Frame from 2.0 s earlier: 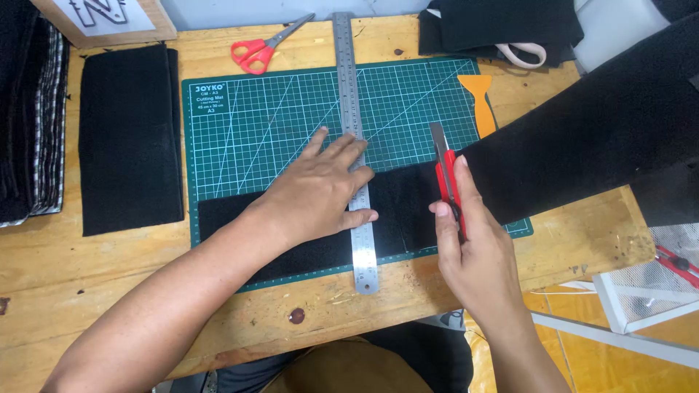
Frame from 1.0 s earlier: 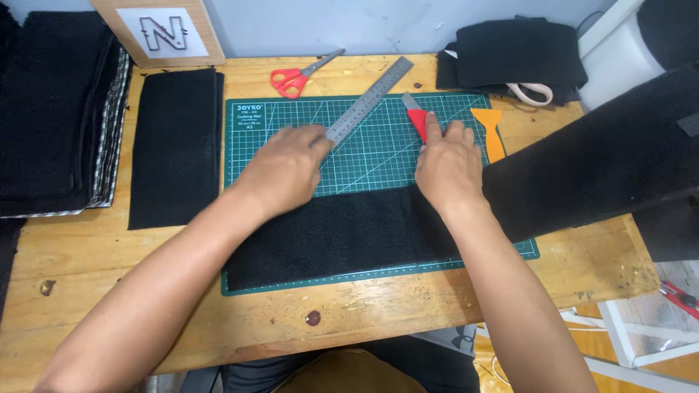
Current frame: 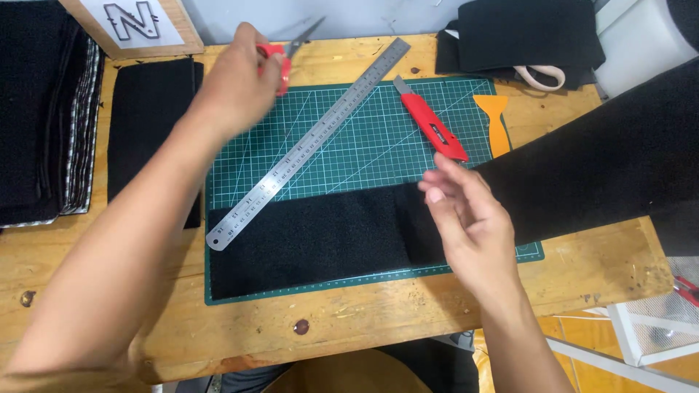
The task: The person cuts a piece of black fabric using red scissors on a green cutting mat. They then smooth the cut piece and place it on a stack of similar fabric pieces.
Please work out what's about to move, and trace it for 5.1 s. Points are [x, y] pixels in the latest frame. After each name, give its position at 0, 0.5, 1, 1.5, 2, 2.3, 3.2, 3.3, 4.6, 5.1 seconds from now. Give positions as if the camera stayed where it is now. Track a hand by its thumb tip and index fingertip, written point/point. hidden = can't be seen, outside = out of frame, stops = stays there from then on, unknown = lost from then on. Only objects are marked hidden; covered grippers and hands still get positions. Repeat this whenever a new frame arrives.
red-handled scissors: [286, 55] [457, 209] [469, 229] [468, 231] [458, 279] [461, 293] [428, 293] [420, 285] [415, 268] [419, 275]
long black fabric strip: [537, 189] [537, 189] [537, 189] [539, 178] [532, 174] [527, 170] [518, 172] [519, 173] [514, 173] [506, 166]
left hand: [278, 58]/[277, 60] [416, 204]/[407, 188] [384, 210]/[376, 195] [389, 183]/[385, 193] [393, 172]/[389, 182] [387, 173]/[387, 182] [386, 173]/[389, 182] [388, 175]/[390, 184] [377, 180]/[381, 176] [368, 195]/[357, 192]
right hand: [432, 193]/[433, 159] [455, 213]/[436, 202] [461, 231]/[442, 231] [459, 238]/[446, 224] [468, 292]/[443, 253] [486, 340]/[463, 285] [451, 349]/[424, 303] [440, 341]/[414, 294] [429, 310]/[419, 279] [444, 333]/[428, 288]

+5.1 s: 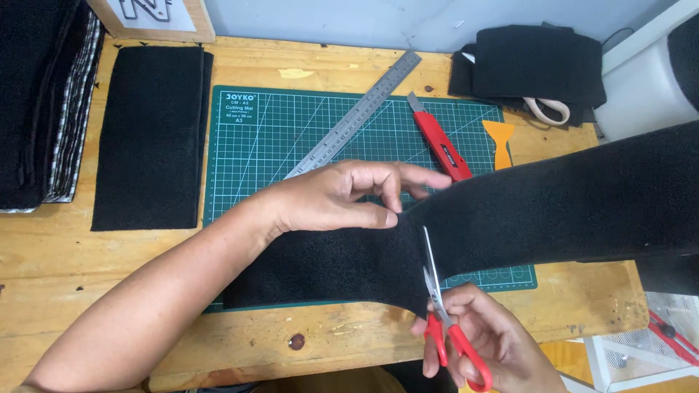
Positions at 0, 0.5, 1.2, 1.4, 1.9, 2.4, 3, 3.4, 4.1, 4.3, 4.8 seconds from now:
red-handled scissors: [439, 307] [443, 302] [436, 293] stops
left hand: [397, 222]/[385, 217] [403, 211]/[399, 206] [402, 211]/[404, 205] [403, 212]/[403, 203] [402, 213]/[402, 204] [403, 213]/[404, 207] [402, 218]/[400, 213] stops
right hand: [462, 369]/[439, 317] [458, 355]/[436, 308] [451, 347]/[434, 299] [448, 347]/[431, 301] [444, 345]/[431, 306] [450, 342]/[433, 306] [443, 352]/[429, 308] [438, 346]/[429, 308] [421, 339]/[429, 308] [420, 338]/[428, 306] [439, 343]/[428, 304]

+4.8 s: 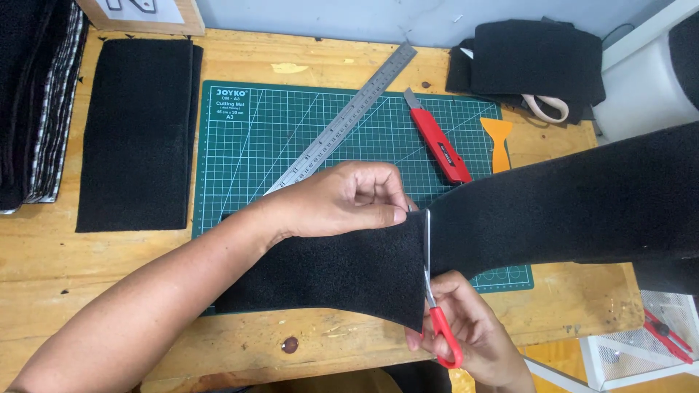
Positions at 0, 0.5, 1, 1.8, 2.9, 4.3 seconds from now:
red-handled scissors: [430, 296] [432, 294] [430, 297] [429, 296] [445, 294] [453, 285]
long black fabric strip: [544, 212] [542, 211] [539, 211] [540, 212] [561, 204] [563, 202]
right hand: [438, 348]/[425, 307] [437, 342]/[425, 299] [426, 342]/[425, 299] [441, 349]/[427, 304] [462, 349]/[435, 293] [471, 338]/[442, 279]

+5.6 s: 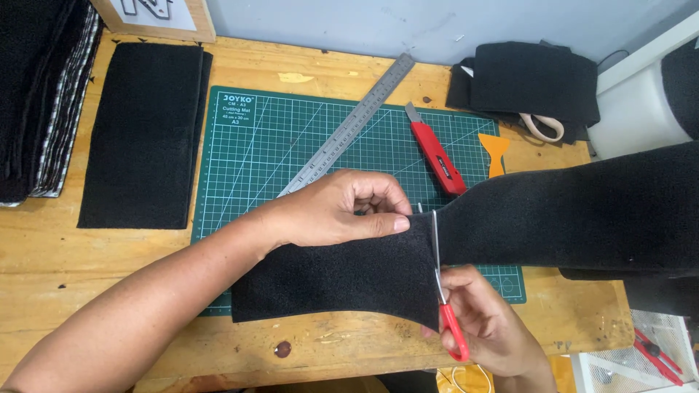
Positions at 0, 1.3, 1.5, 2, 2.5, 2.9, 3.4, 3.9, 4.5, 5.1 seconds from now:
long black fabric strip: [548, 218] [541, 217] [540, 217] [538, 216] [538, 215] [535, 215] stops
left hand: [404, 227]/[404, 224] [406, 249]/[398, 253] [407, 250]/[399, 254] [406, 251]/[400, 253] [406, 254]/[399, 257] [406, 253]/[394, 257] stops

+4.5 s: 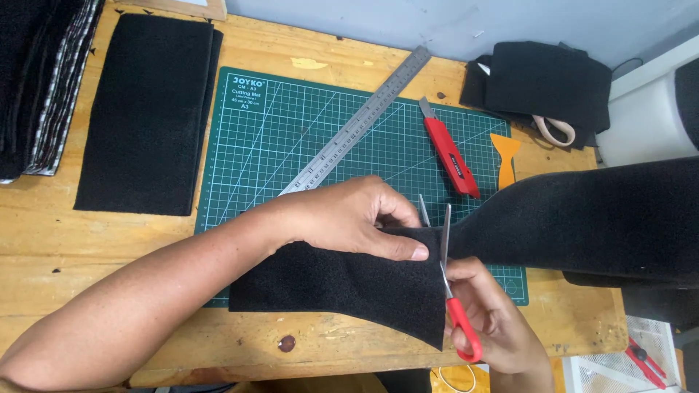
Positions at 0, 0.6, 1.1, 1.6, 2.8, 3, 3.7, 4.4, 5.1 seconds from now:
left hand: [420, 255]/[407, 260] [422, 258]/[410, 261] [423, 255]/[409, 258] [422, 259]/[406, 262] [420, 261]/[411, 265] [421, 265]/[411, 267] [421, 266]/[408, 268] stops
right hand: [455, 339]/[438, 286] [458, 339]/[437, 285] [440, 335]/[438, 286] [450, 338]/[437, 283] [444, 333]/[439, 279] [457, 342]/[435, 281] [461, 338]/[434, 280] [439, 332]/[437, 280] [439, 338]/[435, 284]

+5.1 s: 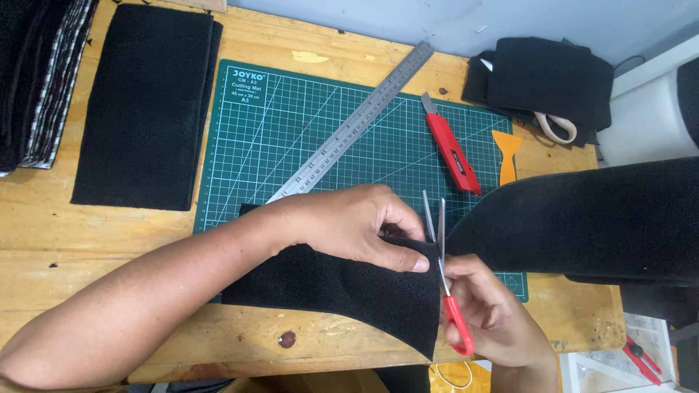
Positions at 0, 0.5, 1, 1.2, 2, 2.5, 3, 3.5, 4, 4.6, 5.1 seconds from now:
red-handled scissors: [446, 287] [447, 285] [454, 287] [451, 287] [478, 237] [506, 222] [492, 236] [489, 229] stops
long black fabric strip: [559, 222] [559, 224] [563, 226] [563, 225] [607, 234] stops
rectangular black fabric piece: [341, 286] [340, 287] [340, 288] [339, 289] [339, 273] [346, 264] [347, 265] [349, 268] [353, 270] [344, 261] [329, 252]
left hand: [420, 266]/[415, 269] [421, 268]/[413, 269] [423, 269]/[413, 273] [422, 271]/[414, 274] [424, 243]/[418, 247] [417, 223]/[429, 217] [418, 227]/[432, 221] [421, 231]/[434, 226] [281, 257]/[292, 214] [220, 347]/[229, 299] [202, 331]/[202, 290]
right hand: [442, 335]/[437, 281] [451, 340]/[440, 273] [465, 337]/[439, 276] [460, 337]/[440, 276] [462, 271]/[475, 236] [486, 255]/[517, 217] [491, 276]/[502, 229] [479, 272]/[480, 240] [441, 289]/[450, 257] [416, 307]/[414, 278] [393, 302]/[395, 270]

